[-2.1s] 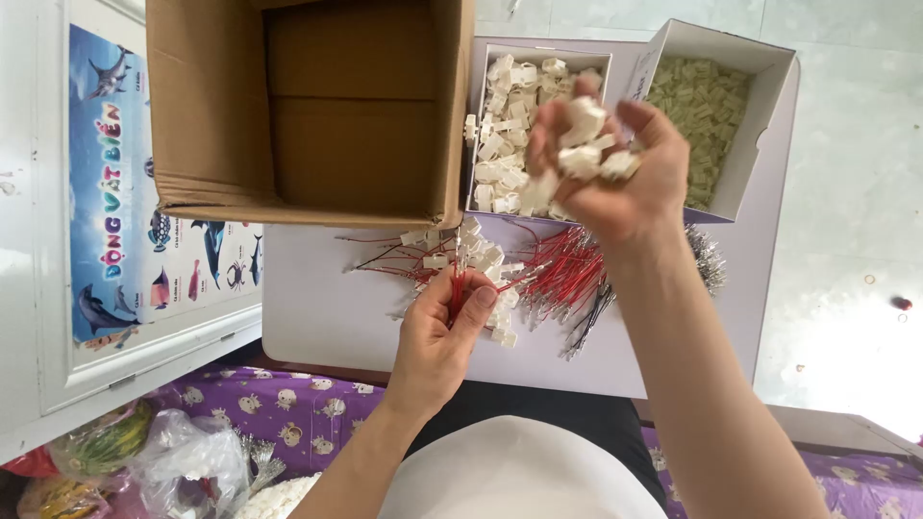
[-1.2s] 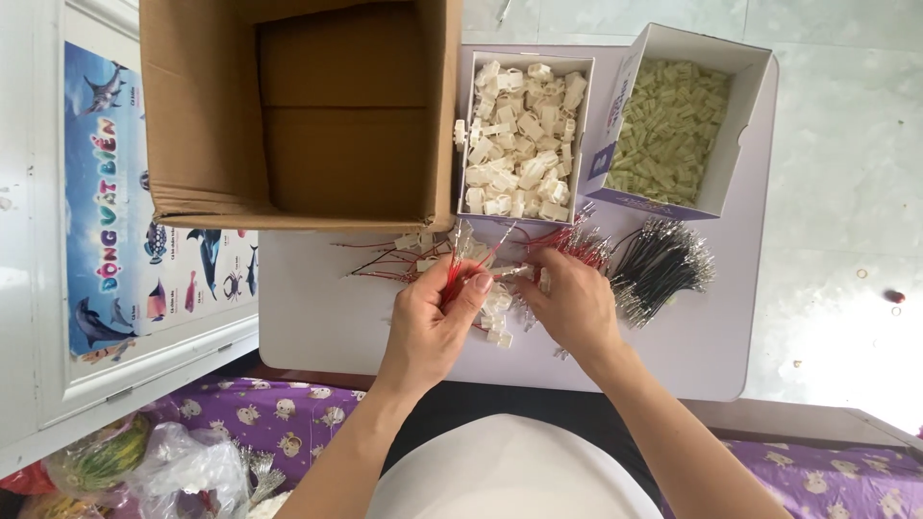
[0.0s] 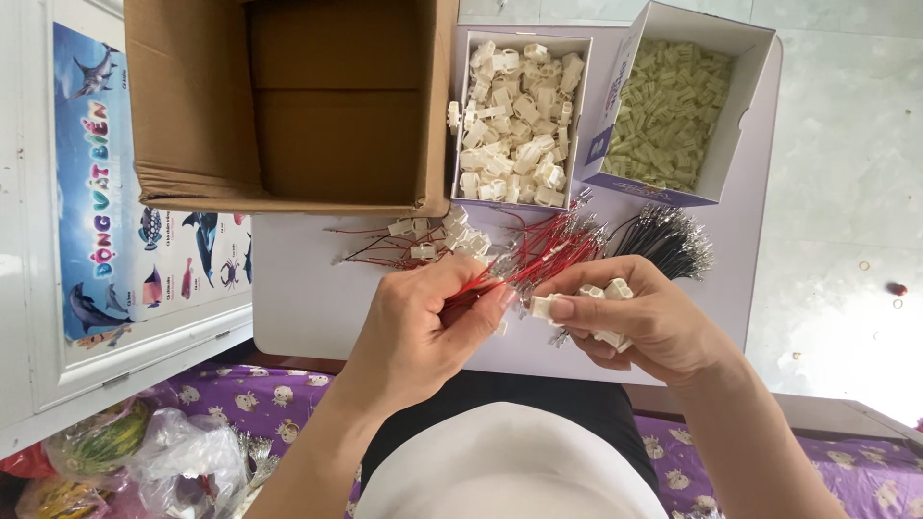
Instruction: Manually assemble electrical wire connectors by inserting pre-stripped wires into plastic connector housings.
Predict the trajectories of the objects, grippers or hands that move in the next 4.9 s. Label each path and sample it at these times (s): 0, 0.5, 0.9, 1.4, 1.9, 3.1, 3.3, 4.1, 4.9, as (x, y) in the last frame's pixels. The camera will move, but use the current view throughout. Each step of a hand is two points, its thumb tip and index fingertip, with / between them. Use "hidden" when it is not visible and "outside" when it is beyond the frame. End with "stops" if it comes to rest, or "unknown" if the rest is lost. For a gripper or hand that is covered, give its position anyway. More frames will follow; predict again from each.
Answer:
small bunch of red wires: (469, 290) (470, 290) (475, 294) (473, 305) (473, 302) (447, 298) (435, 301) (300, 252) (461, 298)
handful of white connector housings: (597, 303) (596, 302) (589, 306) (605, 288) (613, 293) (552, 309) (540, 304) (483, 257) (552, 310)
left hand: (504, 293)/(483, 304) (506, 294)/(485, 311) (513, 298)/(489, 322) (508, 314)/(516, 297) (502, 311)/(499, 302) (488, 299)/(488, 296) (477, 299)/(481, 296) (317, 248)/(347, 248) (480, 306)/(479, 303)
right hand: (557, 301)/(538, 298) (553, 308)/(535, 304) (546, 310)/(526, 308) (586, 291)/(558, 265) (597, 289)/(568, 273) (521, 295)/(508, 299) (510, 289)/(495, 291) (452, 262)/(454, 240) (528, 271)/(513, 266)

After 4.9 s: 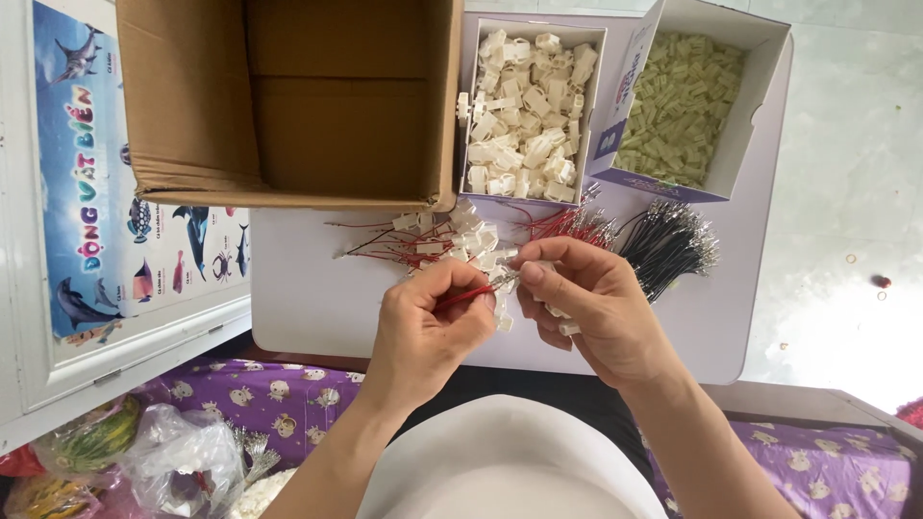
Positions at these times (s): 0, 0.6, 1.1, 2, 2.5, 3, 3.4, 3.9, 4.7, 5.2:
small bunch of red wires: (467, 296) (452, 282) (467, 292) (456, 290) (458, 287) (470, 286) (452, 288) (458, 297) (476, 294) (484, 293)
handful of white connector housings: (560, 308) (574, 305) (579, 307) (573, 322) (565, 319) (560, 322) (588, 316) (592, 317) (573, 321) (557, 322)
left hand: (487, 304)/(486, 301) (499, 305)/(489, 309) (500, 314)/(480, 326) (500, 312)/(482, 329) (506, 309)/(490, 325) (512, 303)/(491, 321) (487, 283)/(482, 294) (490, 302)/(486, 314) (502, 295)/(496, 293) (507, 291)/(502, 287)
right hand: (536, 269)/(520, 264) (562, 273)/(540, 248) (571, 261)/(541, 258) (559, 277)/(546, 308) (544, 277)/(534, 308) (540, 279)/(530, 310) (579, 282)/(545, 277) (570, 278)/(558, 265) (563, 264)/(556, 272) (548, 267)/(540, 280)

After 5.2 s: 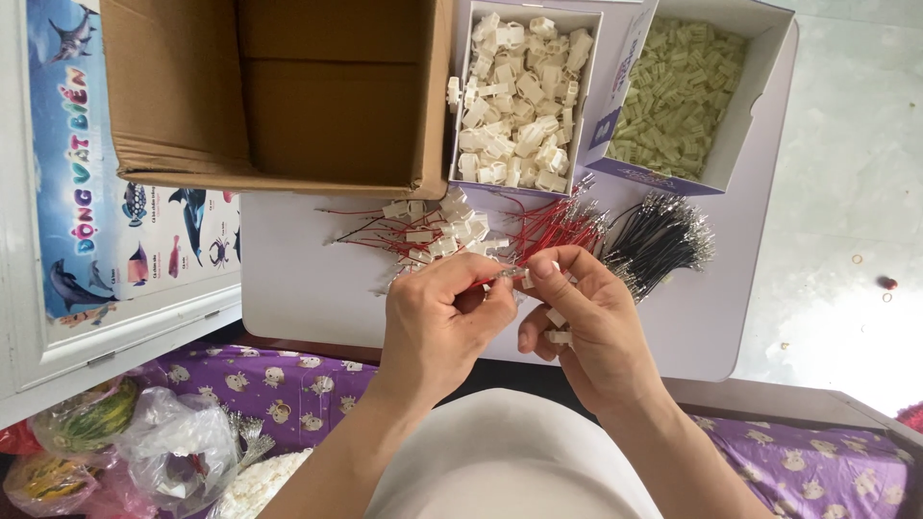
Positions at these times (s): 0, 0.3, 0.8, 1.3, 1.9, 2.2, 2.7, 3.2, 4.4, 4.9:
small bunch of red wires: (483, 287) (483, 286) (469, 282) (459, 272) (469, 284) (472, 285) (474, 289) (472, 287) (463, 291) (462, 288)
handful of white connector housings: (557, 317) (552, 320) (549, 318) (573, 298) (576, 309) (581, 312) (571, 317) (564, 319) (565, 316) (573, 320)
left hand: (507, 285)/(502, 281) (508, 284)/(499, 282) (502, 276)/(483, 265) (485, 276)/(482, 269) (503, 296)/(494, 284) (503, 292)/(493, 285) (508, 293)/(501, 288) (504, 293)/(494, 292) stops
right hand: (548, 261)/(540, 274) (544, 264)/(537, 274) (539, 261)/(532, 273) (569, 272)/(550, 245) (563, 267)/(539, 256) (570, 268)/(544, 264) (553, 276)/(530, 270) (551, 287)/(537, 291) (549, 267)/(528, 264) (560, 262)/(535, 264)

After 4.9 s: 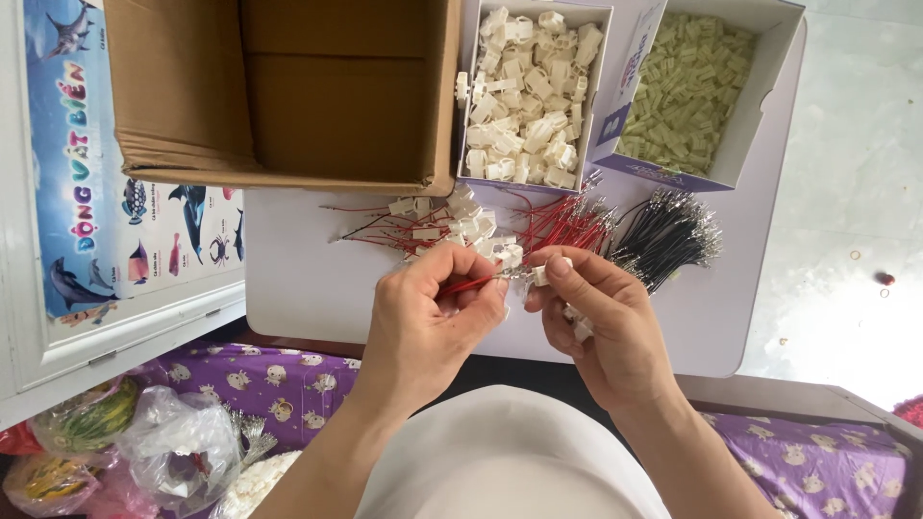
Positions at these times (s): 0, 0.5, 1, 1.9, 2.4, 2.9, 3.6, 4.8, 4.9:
small bunch of red wires: (464, 285) (470, 286) (454, 284) (475, 283) (477, 265) (486, 277) (488, 272) (447, 271) (437, 244)
handful of white connector housings: (575, 317) (571, 318) (585, 309) (564, 320) (578, 306) (558, 292) (533, 292) hidden hidden
left hand: (504, 289)/(490, 289) (505, 287)/(494, 282) (489, 282)/(478, 278) (512, 288)/(508, 285) (490, 279)/(491, 284) (501, 306)/(497, 309) (501, 303)/(502, 298) (443, 282)/(444, 280) (426, 256)/(428, 245)
right hand: (563, 259)/(537, 260) (557, 261)/(531, 264) (578, 257)/(551, 258) (545, 273)/(520, 273) (578, 292)/(546, 267) (569, 300)/(555, 268) (534, 305)/(530, 273) (467, 296)/(456, 253) (464, 266)/(450, 226)

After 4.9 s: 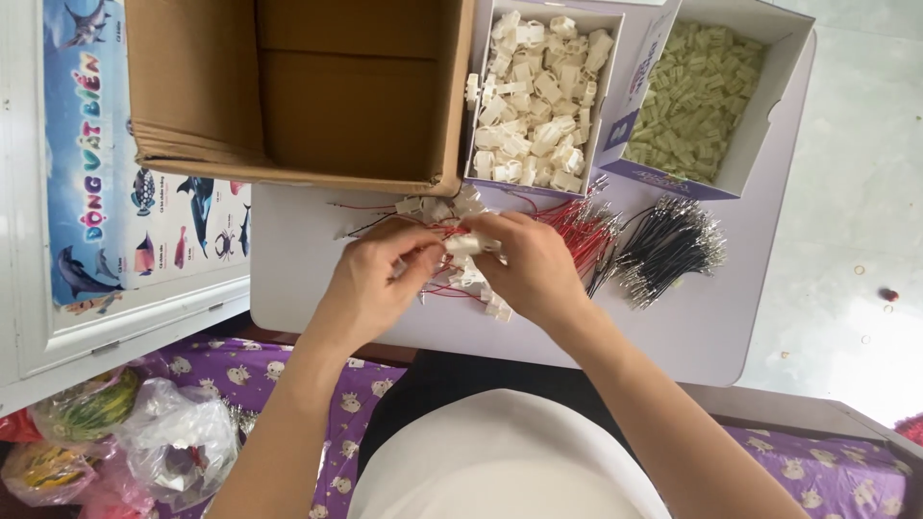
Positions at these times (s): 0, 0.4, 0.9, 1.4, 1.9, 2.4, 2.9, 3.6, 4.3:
large bundle of red wires: (580, 231) (580, 231) (608, 234) (621, 233) (628, 227) (620, 199) (573, 187) (588, 192) (566, 354)
single white connector housing: hidden hidden hidden hidden hidden (612, 301) hidden hidden (592, 312)
left hand: (436, 254)/(438, 243) (419, 240)/(413, 228) (568, 241)/(550, 225) (576, 254)/(565, 226) (594, 254)/(572, 226) (582, 217)/(573, 205) (540, 194)/(547, 192) (547, 208)/(553, 193) (569, 357)/(586, 367)
right hand: (473, 265)/(461, 225) (584, 264)/(585, 241) (599, 290)/(590, 271) (599, 292)/(588, 263) (613, 277)/(592, 263) (611, 256)/(589, 240) (526, 298)/(526, 230) (541, 263)/(554, 218) (591, 250)/(515, 283)

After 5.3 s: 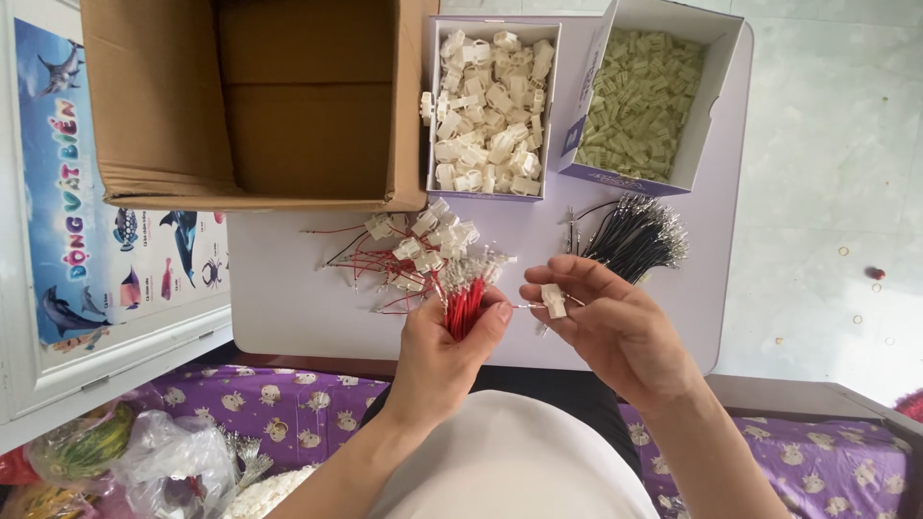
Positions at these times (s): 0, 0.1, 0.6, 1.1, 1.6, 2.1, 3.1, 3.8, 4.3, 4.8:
large bundle of red wires: (463, 307) (471, 314) (478, 328) (476, 316) (467, 309) (466, 315) (419, 296) (385, 311) (478, 389) (471, 350)
single white connector housing: (554, 300) (549, 300) (563, 297) (546, 298) (542, 292) (532, 296) (496, 322) hidden hidden hidden
left hand: (503, 309)/(503, 320) (508, 313)/(506, 313) (502, 330)/(496, 302) (499, 323)/(492, 303) (495, 306)/(489, 298) (488, 310)/(485, 295) (423, 276)/(454, 275) (406, 301)/(425, 321) (510, 370)/(517, 383) (492, 349)/(512, 364)
right hand: (584, 306)/(560, 264) (566, 309)/(543, 270) (577, 300)/(561, 278) (558, 298)/(551, 283) (549, 300)/(545, 278) (540, 302)/(537, 279) (494, 333)/(499, 307) (451, 266)/(433, 230) (464, 311)/(439, 306) (494, 256)/(482, 223)

